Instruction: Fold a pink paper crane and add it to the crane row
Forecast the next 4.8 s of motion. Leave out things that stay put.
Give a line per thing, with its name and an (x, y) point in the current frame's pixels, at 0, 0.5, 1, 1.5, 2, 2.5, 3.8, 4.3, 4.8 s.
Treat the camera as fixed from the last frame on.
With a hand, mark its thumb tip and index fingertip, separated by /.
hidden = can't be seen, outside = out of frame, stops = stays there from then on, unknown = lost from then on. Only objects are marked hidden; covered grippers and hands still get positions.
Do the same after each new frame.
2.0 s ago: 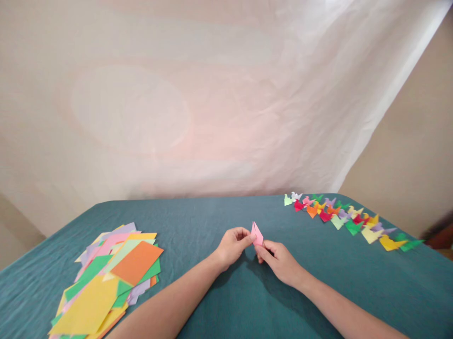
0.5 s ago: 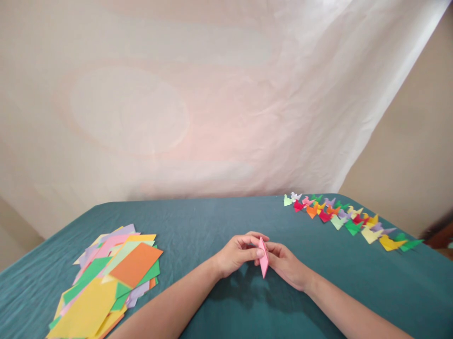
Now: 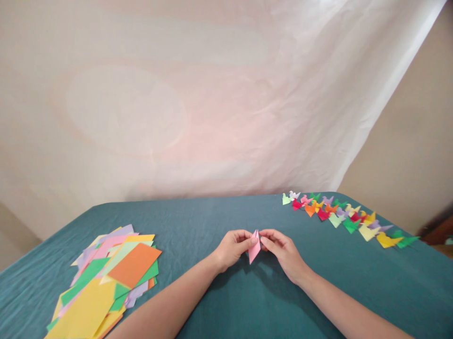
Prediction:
right hand: (264, 240)/(259, 236) (264, 239)/(258, 233) (264, 238)/(258, 234) (263, 240)/(258, 237) (264, 241)/(260, 238) (264, 243)/(260, 241) (262, 243)/(261, 247) stops

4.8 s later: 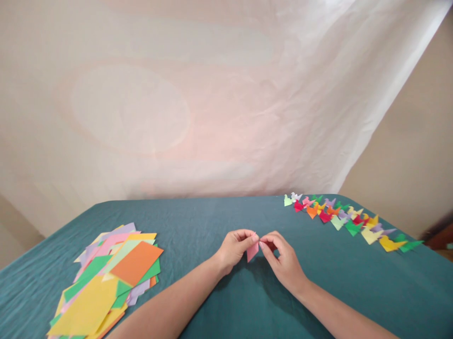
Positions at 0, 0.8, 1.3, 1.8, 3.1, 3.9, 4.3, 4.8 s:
left hand: (259, 236)/(258, 246) (260, 238)/(263, 240) (261, 241)/(262, 243) (261, 242)/(262, 242) (261, 241)/(263, 240) (262, 243)/(262, 240) stops

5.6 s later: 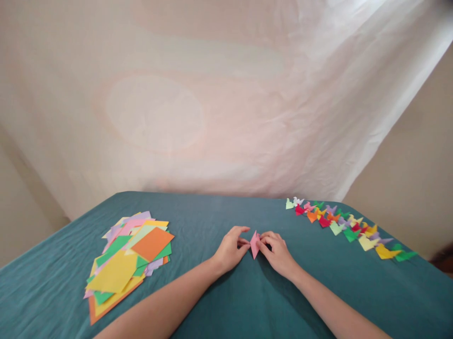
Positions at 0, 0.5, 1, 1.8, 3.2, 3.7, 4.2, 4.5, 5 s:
left hand: (248, 247)/(250, 232) (247, 252)/(256, 251) (248, 256)/(256, 253) (254, 253)/(256, 253) (252, 252)/(258, 248) stops
right hand: (258, 242)/(259, 250) (257, 245)/(261, 246) (263, 253)/(256, 250) (260, 250)/(256, 253) (258, 242)/(260, 249) (258, 242)/(261, 248) (258, 242)/(261, 248) (259, 243)/(261, 246) (261, 251)/(255, 251)

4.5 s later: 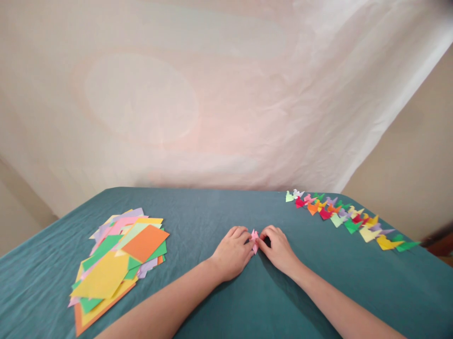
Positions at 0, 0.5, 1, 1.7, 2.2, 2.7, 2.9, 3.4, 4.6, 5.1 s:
left hand: (256, 252)/(257, 244) (253, 252)/(257, 242) (257, 257)/(256, 242) (259, 261)/(256, 242) (259, 262)/(257, 240) (259, 262)/(257, 240) (262, 263)/(258, 241) (261, 264)/(256, 246) (268, 323)/(268, 291) unknown
right hand: (259, 238)/(261, 242) (263, 247)/(256, 247) (259, 248)/(257, 251) (266, 249)/(259, 252) (261, 244)/(252, 239) (261, 245)/(256, 242) (262, 245)/(256, 244) (264, 251)/(255, 245) (270, 252)/(256, 246) (270, 251)/(256, 246)

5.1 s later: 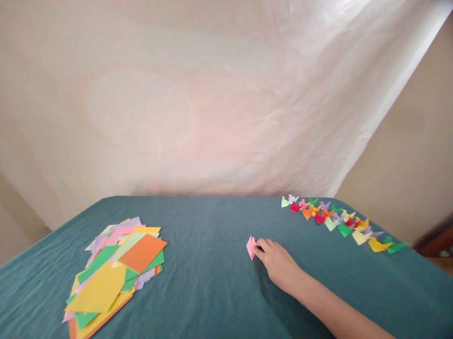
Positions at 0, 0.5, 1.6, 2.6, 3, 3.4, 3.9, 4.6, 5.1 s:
right hand: (267, 257)/(254, 252) (265, 256)/(254, 253) (265, 250)/(254, 250) (255, 246)/(256, 250) (255, 247)/(259, 238) (253, 248)/(254, 251) (264, 246)/(263, 247) (258, 250)/(255, 255) (256, 252)/(254, 257)

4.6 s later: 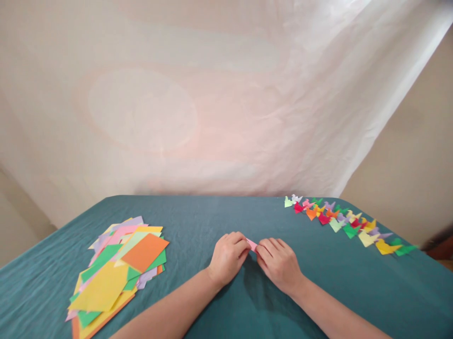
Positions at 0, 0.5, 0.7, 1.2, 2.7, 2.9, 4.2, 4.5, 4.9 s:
left hand: (248, 249)/(252, 251) (250, 252)/(251, 254) (248, 254)/(249, 257) (249, 253)/(250, 256) (246, 262)/(255, 253) (246, 265)/(254, 254) (250, 269)/(255, 251) stops

